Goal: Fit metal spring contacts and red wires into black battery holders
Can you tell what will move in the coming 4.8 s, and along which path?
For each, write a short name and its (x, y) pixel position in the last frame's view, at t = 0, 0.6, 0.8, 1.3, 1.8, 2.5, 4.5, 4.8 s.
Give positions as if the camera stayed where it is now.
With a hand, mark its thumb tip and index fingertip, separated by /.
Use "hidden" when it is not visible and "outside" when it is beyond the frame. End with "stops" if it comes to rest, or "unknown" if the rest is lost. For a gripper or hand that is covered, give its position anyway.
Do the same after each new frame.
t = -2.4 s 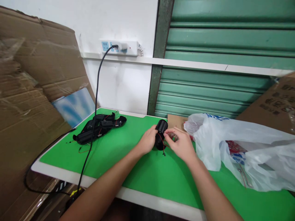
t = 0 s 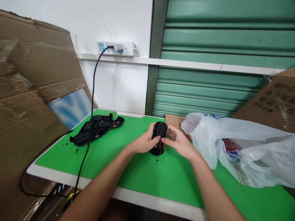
left hand: (161, 137)/(161, 125) (161, 139)/(162, 127) (161, 140)/(163, 128) (160, 138)/(161, 127) (158, 137)/(161, 125) (159, 135)/(160, 123) (105, 196)/(105, 189) (117, 125)/(114, 114)
right hand: (161, 140)/(160, 131) (160, 142)/(157, 133) (160, 142)/(156, 134) (158, 140)/(155, 130) (158, 139)/(156, 131) (170, 132)/(163, 124) (166, 129)/(165, 123) (165, 129)/(166, 122)

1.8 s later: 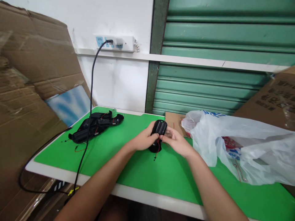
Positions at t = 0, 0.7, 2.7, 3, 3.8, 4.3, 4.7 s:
black battery holder: (110, 120) (110, 120) (110, 120) (112, 120) (140, 119) (170, 124) (164, 141)
left hand: (158, 135)/(161, 123) (159, 132)/(160, 121) (104, 193)/(104, 186) (116, 123)/(114, 112) (143, 125)/(136, 110) (154, 116)/(154, 111) (159, 126)/(166, 140)
right hand: (158, 137)/(156, 129) (170, 130)/(163, 121) (166, 127)/(165, 121) (165, 127)/(166, 120) (160, 128)/(154, 133) (171, 121)/(166, 121) (171, 121)/(165, 128)

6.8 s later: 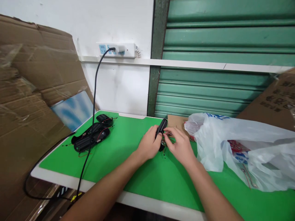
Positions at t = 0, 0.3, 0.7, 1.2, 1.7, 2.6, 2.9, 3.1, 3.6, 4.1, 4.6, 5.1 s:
black battery holder: (161, 133) (161, 133) (161, 133) (161, 133) (161, 134) (162, 134) (161, 133) (161, 132) (163, 135) (166, 138) (165, 142) (164, 141)
left hand: (161, 133)/(163, 133) (160, 132)/(162, 132) (159, 133)/(162, 130) (160, 134)/(164, 130) (160, 135)/(163, 132) (161, 135)/(163, 134) (161, 137)/(163, 134) (161, 137)/(162, 133) (163, 134)/(165, 132) (164, 137)/(167, 132) (168, 138)/(167, 127) (167, 138)/(167, 126)
right hand: (165, 135)/(163, 131) (165, 134)/(163, 133) (165, 134)/(162, 130) (166, 134)/(169, 124) (166, 135)/(168, 126) (166, 135)/(166, 128) (166, 136)/(165, 131) (166, 136)/(164, 131) (167, 133)/(170, 127) (168, 137)/(167, 121) (169, 141)/(165, 123) (165, 141)/(165, 125)

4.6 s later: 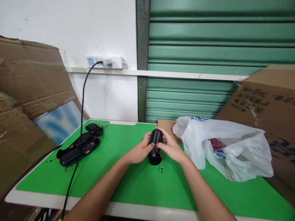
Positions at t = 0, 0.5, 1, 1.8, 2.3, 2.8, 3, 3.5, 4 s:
black battery holder: (155, 146) (154, 146) (154, 145) (151, 139) (152, 139) (151, 140) (152, 140) (152, 140) (155, 142)
left hand: (157, 143)/(157, 132) (155, 143)/(156, 131) (155, 141)/(155, 130) (151, 133)/(156, 130) (152, 135)/(155, 130) (150, 132)/(155, 131) (151, 133)/(155, 131) (151, 134)/(155, 131) (152, 136)/(157, 133)
right hand: (158, 145)/(155, 129) (155, 146)/(154, 130) (154, 144)/(154, 129) (154, 140)/(153, 140) (155, 139)/(155, 141) (155, 139)/(154, 140) (155, 139)/(154, 139) (155, 139)/(153, 139) (156, 140)/(160, 122)

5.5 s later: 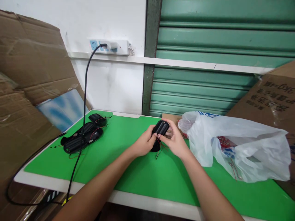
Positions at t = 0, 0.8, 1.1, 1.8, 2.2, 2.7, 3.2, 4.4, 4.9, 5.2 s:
black battery holder: (159, 134) (156, 134) (157, 134) (143, 122) (144, 124) (148, 132) (150, 133) (153, 134) stops
red wire with metal spring contact: hidden hidden hidden (161, 136) (162, 138) (163, 132) (163, 127) (160, 129) (159, 131) (159, 131)
left hand: (159, 134)/(161, 128) (155, 129)/(159, 126) (159, 132)/(161, 125) (142, 119)/(143, 120) (146, 121)/(146, 121) (151, 131)/(153, 130) (153, 133)/(159, 129) (150, 123)/(160, 127) stops
right hand: (158, 135)/(161, 121) (160, 131)/(162, 117) (159, 131)/(162, 118) (167, 137)/(166, 137) (167, 137)/(165, 139) (165, 134)/(163, 129) (164, 129)/(165, 124) (160, 130)/(159, 130) (158, 132)/(157, 132) (158, 132)/(157, 132)

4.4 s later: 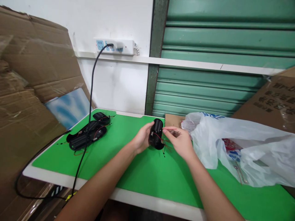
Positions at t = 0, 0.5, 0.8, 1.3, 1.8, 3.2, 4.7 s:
black battery holder: (157, 134) (156, 134) (156, 135) (156, 135) (157, 135) (157, 133) (157, 141)
red wire with metal spring contact: (164, 129) (163, 131) (163, 131) (163, 131) (162, 132) (160, 132) (160, 144)
left hand: (154, 122)/(164, 127) (154, 123)/(164, 126) (155, 123)/(164, 127) (154, 122)/(164, 126) (154, 122)/(164, 126) (160, 133)/(158, 125) (160, 142)/(161, 133)
right hand: (163, 131)/(162, 130) (162, 132)/(161, 132) (162, 132)/(161, 132) (163, 132)/(162, 133) (162, 132)/(161, 133) (162, 135)/(158, 130) (160, 142)/(160, 132)

